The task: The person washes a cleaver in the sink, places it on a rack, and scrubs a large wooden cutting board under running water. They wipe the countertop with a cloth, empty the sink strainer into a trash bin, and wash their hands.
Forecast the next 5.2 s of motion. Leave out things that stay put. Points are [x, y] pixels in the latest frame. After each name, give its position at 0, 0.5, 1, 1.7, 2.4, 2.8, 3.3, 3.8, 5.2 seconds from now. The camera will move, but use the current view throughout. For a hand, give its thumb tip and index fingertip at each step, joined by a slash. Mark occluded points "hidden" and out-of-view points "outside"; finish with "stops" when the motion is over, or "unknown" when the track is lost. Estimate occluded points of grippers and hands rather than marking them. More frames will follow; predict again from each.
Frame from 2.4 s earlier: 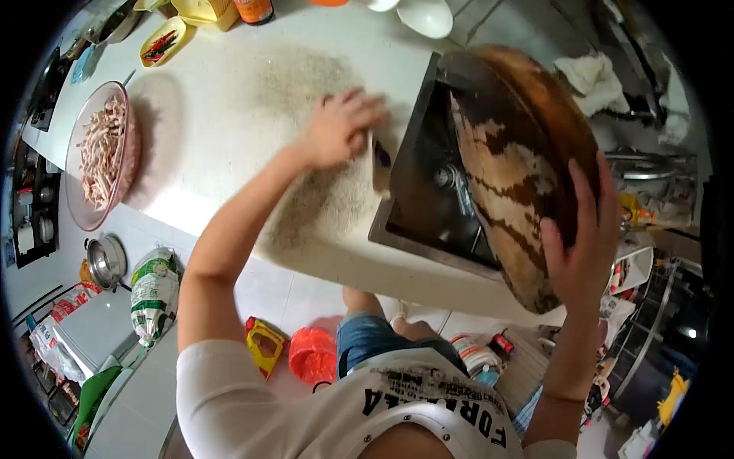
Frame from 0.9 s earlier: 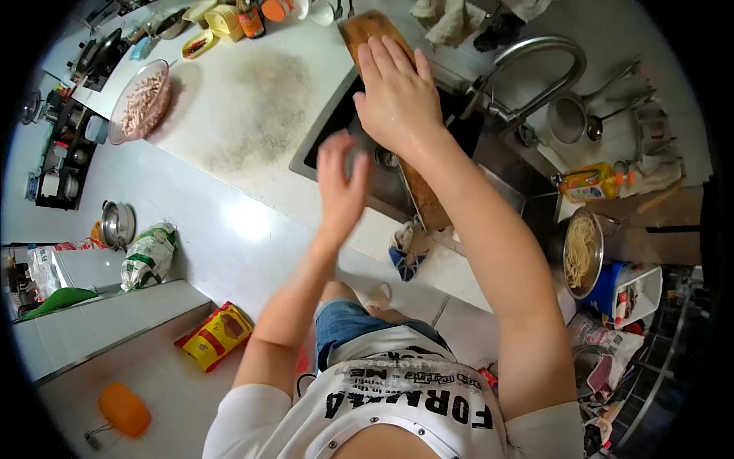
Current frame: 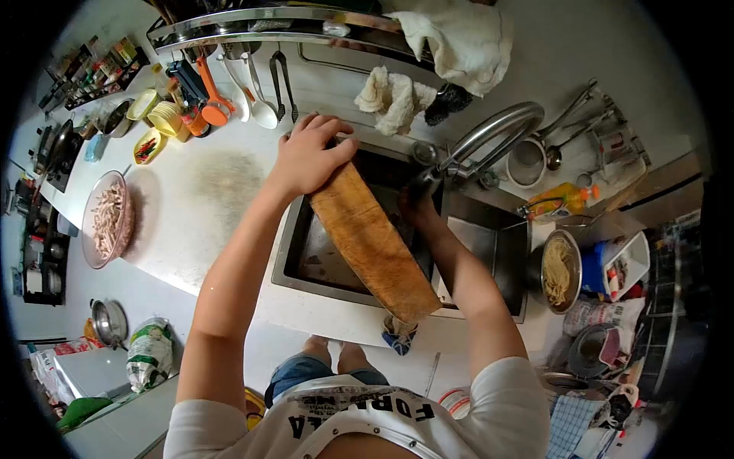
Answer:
round wooden cutting board: [367, 229] [378, 226] [389, 226] [363, 228] [348, 234] [349, 250] [324, 296] [306, 304] [233, 106]
left hand: [351, 146]/[344, 133] [351, 141]/[350, 132] [344, 138]/[345, 130] [321, 123]/[293, 119] [287, 132]/[286, 150] [242, 203]/[258, 206] [192, 277]/[194, 261] [96, 221]/[122, 229] [123, 77]/[114, 80]
right hand: [406, 190]/[404, 193] [403, 238]/[382, 194] [430, 191]/[429, 181] [445, 289]/[434, 288] [430, 291]/[403, 292] [413, 312]/[399, 310] [403, 335]/[391, 334] [362, 327]/[339, 340] [334, 166]/[339, 153]

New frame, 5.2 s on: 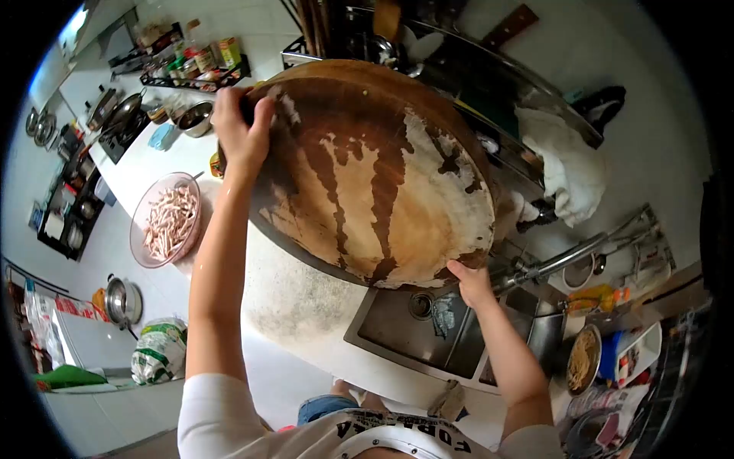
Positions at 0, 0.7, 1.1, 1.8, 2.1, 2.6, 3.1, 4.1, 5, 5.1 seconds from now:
round wooden cutting board: [373, 178] [379, 181] [372, 187] [369, 174] [360, 175] [349, 175] [348, 164] [361, 179] stops
blue and white dishcloth: [448, 402] [448, 402] [442, 410] [379, 94] [335, 70] [332, 78] [244, 160] [241, 161] [355, 272] [264, 183]
left hand: [267, 99]/[250, 95] [299, 104]/[276, 75] [309, 246]/[298, 222] [368, 270]/[332, 268] [364, 274]/[332, 270] [232, 167]/[259, 164] [223, 169]/[261, 159] [242, 162]/[263, 159] stops
right hand: [449, 261]/[452, 247] [439, 312]/[464, 282] [434, 407]/[442, 391] [403, 76]/[405, 49] [338, 87]/[327, 73] [333, 95]/[324, 77] [236, 169]/[233, 168] [258, 150]/[241, 134] [371, 269]/[360, 265] [300, 191]/[289, 186]

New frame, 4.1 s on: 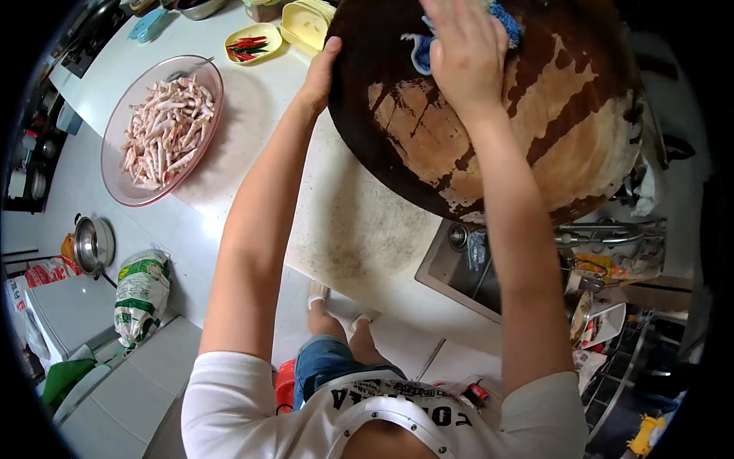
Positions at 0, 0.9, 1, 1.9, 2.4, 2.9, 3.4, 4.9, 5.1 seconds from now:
round wooden cutting board: [487, 103] [477, 105] [477, 105] [470, 103] [464, 109] [448, 113] [448, 108] [479, 89] [468, 87]
blue and white dishcloth: [464, 34] [522, 223] [529, 97] [608, 128] [401, 213] [468, 237] [434, 211] [509, 326] [509, 326]
left hand: [336, 35]/[352, 39] [332, 36]/[350, 42] [331, 35]/[344, 39] [328, 36]/[334, 33] [328, 33]/[338, 29] [329, 34]/[342, 28] [324, 37]/[338, 30] outside [302, 7]/[314, 8]
right hand: [445, 26]/outside [525, 220]/[515, 213] [530, 121]/[522, 108] [632, 155]/[627, 143] [380, 225]/[374, 221] [451, 249]/[452, 240] [408, 211]/[410, 205] [528, 239]/[539, 213] [513, 213]/[516, 197]

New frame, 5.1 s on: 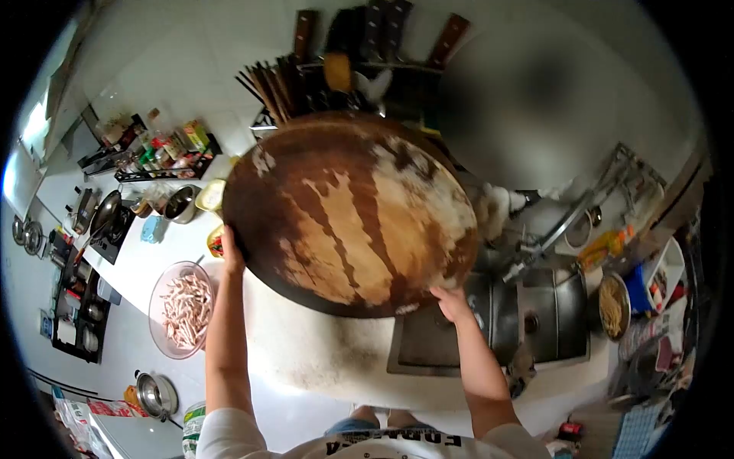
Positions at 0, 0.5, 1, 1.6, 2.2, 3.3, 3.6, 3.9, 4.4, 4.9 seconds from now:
round wooden cutting board: [350, 216] [322, 203] [321, 202] [328, 222] stops
silvery blue scouring cloth: [469, 317] [469, 317] [469, 317] [469, 317] [475, 315] [470, 305] [483, 277] [490, 280] [498, 299] [467, 335]
left hand: [223, 227]/[234, 218] [208, 215]/[221, 204] [207, 220]/[220, 210] [372, 325]/[376, 329] [475, 301]/[479, 302] [456, 295]/[468, 293] [489, 281]/[483, 282] [487, 276]/[494, 281] [506, 289]/[504, 289] [469, 329]/[463, 325]
right hand: [431, 289]/[433, 273] [400, 282]/[408, 260] [427, 292]/[451, 265] [529, 330]/[522, 335] [509, 244]/[514, 231] [472, 307]/[473, 305] [486, 277]/[481, 280] [495, 279]/[493, 280] [507, 270]/[501, 269] [477, 327]/[474, 323]

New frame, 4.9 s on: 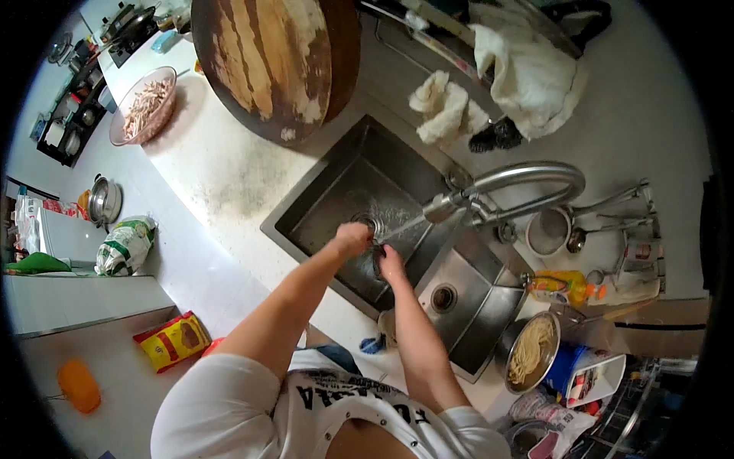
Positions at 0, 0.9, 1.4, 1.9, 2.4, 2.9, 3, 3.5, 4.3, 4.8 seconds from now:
blue and white dishcloth: [380, 333] [380, 333] [380, 333] [394, 299] [428, 218] [411, 209] [410, 203] [396, 219] [381, 218] [387, 231]
silvery blue scouring cloth: [374, 259] [396, 172] outside hidden hidden hidden hidden hidden hidden hidden
left hand: [369, 244]/[367, 238] [313, 241]/[313, 236] [317, 240]/[316, 238] [396, 268]/[394, 268] [423, 193]/[432, 192] [418, 198]/[427, 208] [424, 207]/[431, 215] [409, 196]/[418, 208] [413, 198]/[410, 198] [417, 234]/[412, 227]
right hand: [379, 251]/[381, 246] [413, 163]/[418, 158] [509, 7]/[514, 7] [400, 300]/[409, 287] [439, 205]/[438, 203] [414, 214]/[416, 212] [421, 212]/[420, 208] [401, 225]/[412, 217] [423, 205]/[421, 202] [402, 216]/[398, 214]

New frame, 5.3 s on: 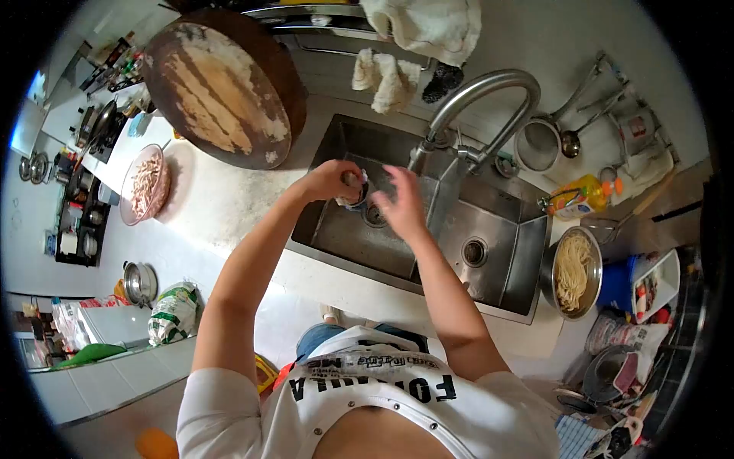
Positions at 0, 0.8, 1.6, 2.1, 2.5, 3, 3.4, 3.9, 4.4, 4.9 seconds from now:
blue and white dishcloth: [353, 187] [333, 152] [332, 45] [365, 70] [346, 78] stops
pull-out faucet spray head: [420, 158] [420, 158] [420, 158] [420, 158] [391, 175] [360, 156] [414, 232] [472, 197] [469, 228] [505, 264]
curved steel faucet spout: [487, 83] [487, 83] [487, 83] [487, 83] [487, 83] [487, 83] [487, 83] [487, 83] [501, 150] [576, 209]
left hand: [358, 193]/[359, 179] [315, 163]/[317, 151] [328, 54]/[310, 41] [345, 68]/[343, 50] [376, 179]/[375, 172] [305, 204]/[308, 203] [347, 220]/[348, 219] [396, 249]/[395, 246] [492, 163]/[490, 154] [572, 227]/[556, 215]
right hand: [378, 192]/[389, 169] [359, 125]/[361, 122] [350, 64]/[346, 45] [437, 144]/[444, 148] [394, 154]/[393, 156] [357, 148]/[361, 151] [405, 214]/[415, 221] [471, 181]/[475, 192] [468, 214]/[471, 217] [500, 256]/[503, 258]

